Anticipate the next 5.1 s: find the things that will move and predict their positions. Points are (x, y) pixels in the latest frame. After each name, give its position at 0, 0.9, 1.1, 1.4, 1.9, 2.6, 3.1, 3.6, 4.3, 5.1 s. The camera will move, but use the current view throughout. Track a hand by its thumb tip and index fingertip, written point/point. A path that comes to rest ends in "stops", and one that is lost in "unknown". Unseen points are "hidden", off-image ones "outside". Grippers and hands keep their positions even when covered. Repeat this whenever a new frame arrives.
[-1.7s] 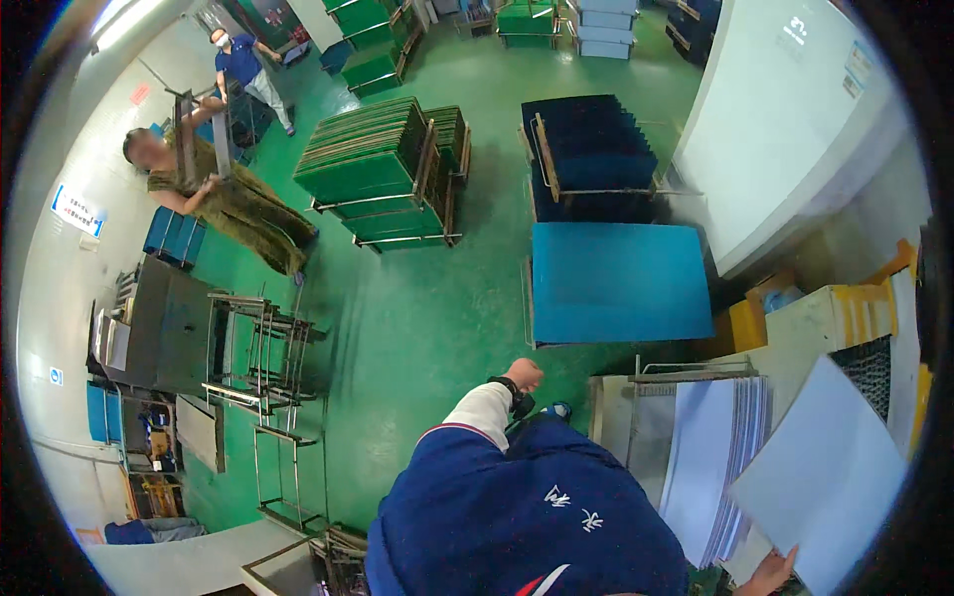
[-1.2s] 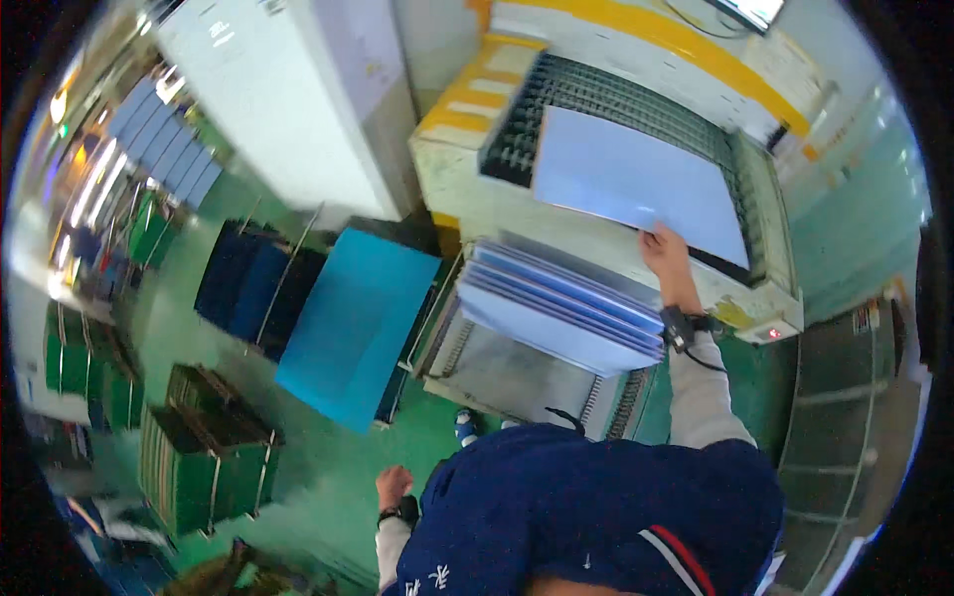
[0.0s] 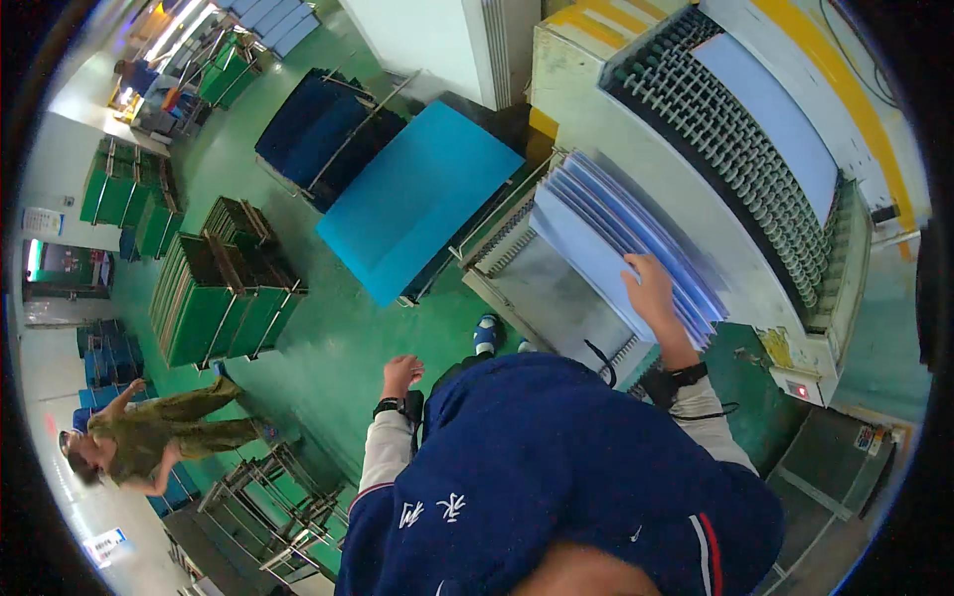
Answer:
pale blue sheet: (589, 268) (574, 254) (583, 259) (652, 219) (717, 188) (761, 153) (792, 108) stops
pale blue sheet: hidden hidden hidden hidden (602, 267) (602, 267) (602, 267) (602, 267) (604, 240) (607, 232)
left hand: (413, 355)/(415, 357) (398, 361)/(402, 362) (396, 355)/(400, 356) (404, 347)/(407, 348) (409, 336)/(413, 337) (410, 345)/(412, 347) (418, 353)/(421, 354) (425, 370)/(426, 371) (413, 363)/(420, 367) (406, 350)/(411, 352)
right hand: (627, 273)/(631, 256) (618, 264)/(623, 259) (627, 258)/(633, 259) (728, 232)/(734, 238) (774, 263)/(774, 261) (769, 231)/(757, 231) (679, 221)/(676, 219) (623, 270)/(621, 243) (626, 249)/(632, 235) (658, 239)/(670, 225)

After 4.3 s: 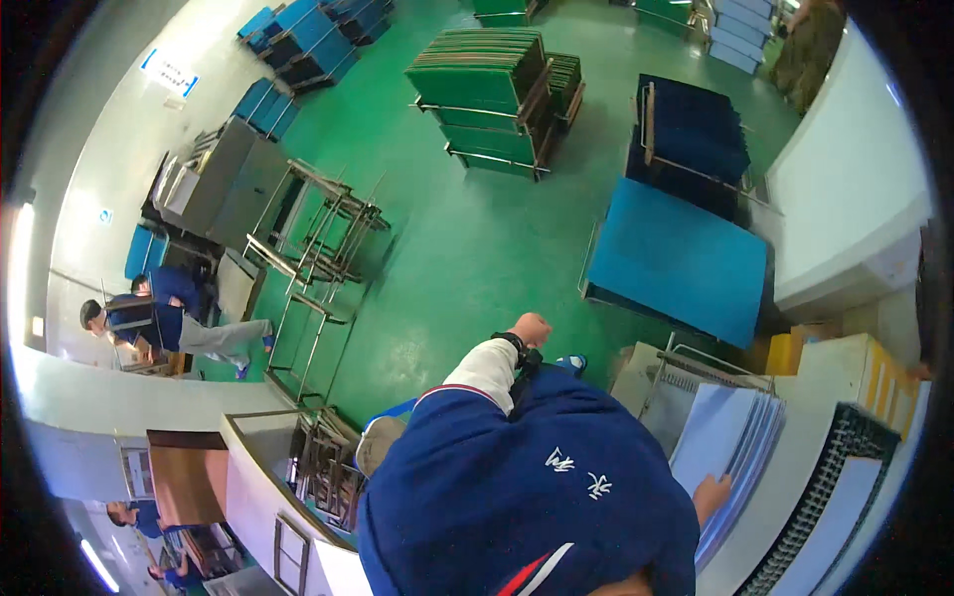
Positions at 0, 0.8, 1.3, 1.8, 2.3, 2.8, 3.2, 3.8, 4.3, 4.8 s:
pale blue sheet: (713, 454) (725, 455) (770, 534) (785, 556) (801, 559) (809, 561) hidden hidden hidden hidden
pale blue sheet: hidden hidden hidden (718, 480) (718, 480) (718, 480) (718, 480) (706, 460) (722, 473) (766, 547)
left hand: (549, 328)/(546, 335) (557, 316)/(555, 321) (577, 323)/(573, 325) (585, 321)/(583, 322) (578, 327)/(580, 324) (570, 329)/(574, 326) (576, 325)/(575, 326) (552, 322)/(551, 324) (553, 318)/(552, 320) (570, 317)/(569, 319)
right hand: (712, 477)/(723, 476) (728, 500)/(740, 504) outside (705, 590)/(708, 585) (728, 571)/(725, 563) (743, 566)/(738, 555) (707, 493)/(720, 495) (707, 487)/(710, 489) (720, 508)/(727, 512) outside

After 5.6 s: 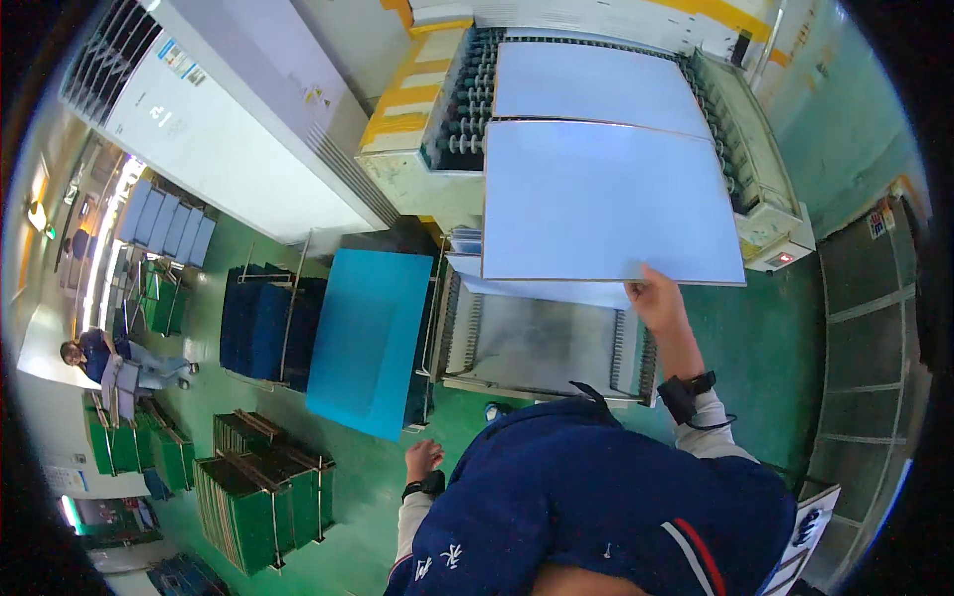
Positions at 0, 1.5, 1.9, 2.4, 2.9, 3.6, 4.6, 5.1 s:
pale blue sheet: (608, 201) (590, 146) (604, 124) (600, 138) (217, 403) stops
left hand: (429, 444)/(430, 443) (432, 435)/(435, 437) (438, 441)/(441, 443) (440, 451)/(443, 450) (447, 457)/(449, 456) (448, 453)/(451, 454) (439, 466)/(443, 465) (435, 468)/(441, 467)
right hand: (645, 264)/(639, 262) (642, 220)/(636, 221) (634, 212)/(629, 213) (630, 190)/(619, 197) (566, 274)/(566, 253) (570, 307)/(559, 275) (564, 271)/(561, 257) (563, 267)/(563, 258)

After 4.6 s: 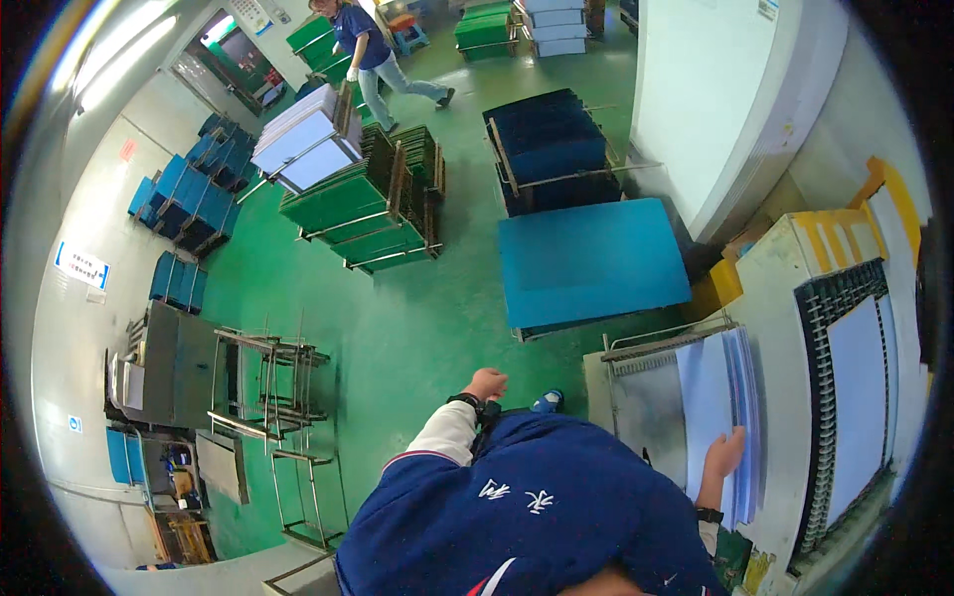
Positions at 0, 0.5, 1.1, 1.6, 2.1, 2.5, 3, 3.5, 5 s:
pale blue sheet: (708, 410) (708, 412) (746, 423) (797, 438) (807, 441) (819, 432) (815, 430) (877, 384) (877, 384)
left hand: (506, 376)/(507, 379) (504, 374)/(505, 378) (510, 372)/(511, 375) (527, 369)/(527, 372) (526, 371)/(526, 373) (524, 373)/(524, 378) (528, 379)/(527, 380) (532, 378)/(531, 382) (508, 378)/(510, 383)
right hand: (727, 437)/(738, 430) (727, 434)/(734, 431) (782, 460)/(793, 456) (778, 517)/(779, 513) (776, 498)/(777, 490) (783, 481)/(777, 479) (786, 482)/(784, 477) (806, 467)/(802, 462) (744, 426)/(752, 426)

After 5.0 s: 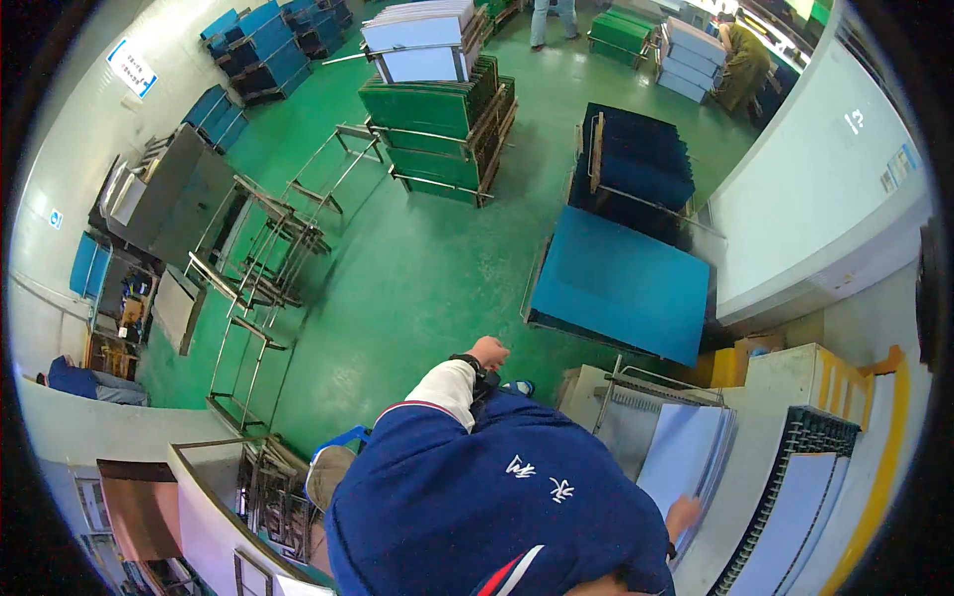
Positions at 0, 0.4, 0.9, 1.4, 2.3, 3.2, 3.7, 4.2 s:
pale blue sheet: (678, 462) (689, 474) (738, 543) (720, 536) (748, 549) (760, 527) (760, 527) hidden
left hand: (506, 352)/(504, 357) (509, 351)/(506, 356) (531, 358)/(527, 360) (544, 358)/(539, 360) (550, 356)/(545, 357) (502, 363)/(498, 366) (446, 321)/(445, 326) (367, 278)/(367, 283)
right hand: (686, 497)/(691, 502) (704, 518)/(714, 522) outside (664, 579)/(669, 573) (689, 564)/(685, 560) (711, 560)/(711, 550) (702, 385)/(691, 380) (457, 95)/(463, 95)

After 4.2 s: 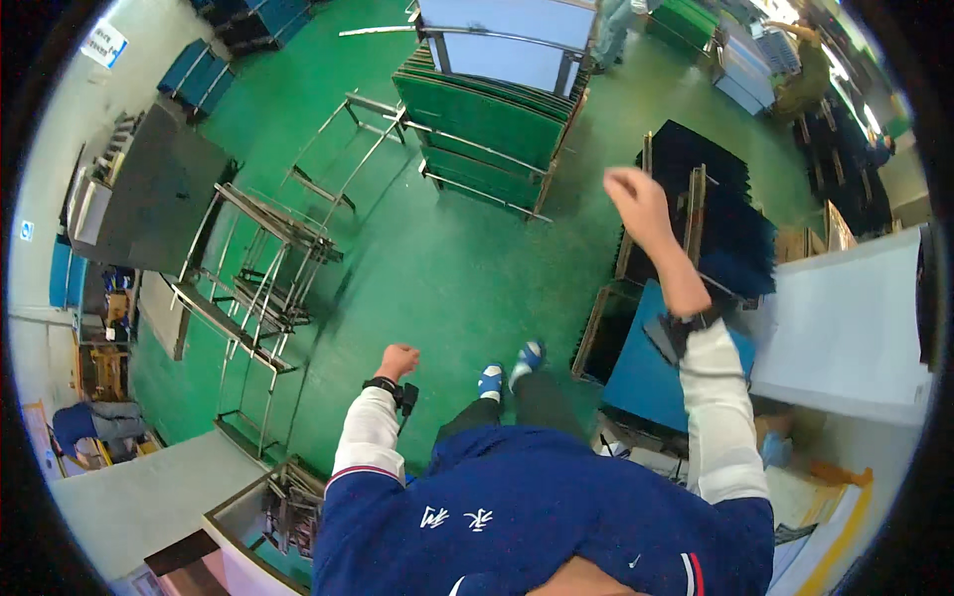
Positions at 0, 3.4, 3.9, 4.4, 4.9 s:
metal rack of pale blue sheets: (504, 37) hidden (390, 230) (396, 201) (386, 216)
rack cart of green boards: (484, 137) (424, 254) (395, 291) stops
left hand: (417, 352)/(417, 356) (421, 302)/(430, 294) (435, 348)/(435, 340) (373, 435)/(367, 422) (363, 400)/(362, 388)

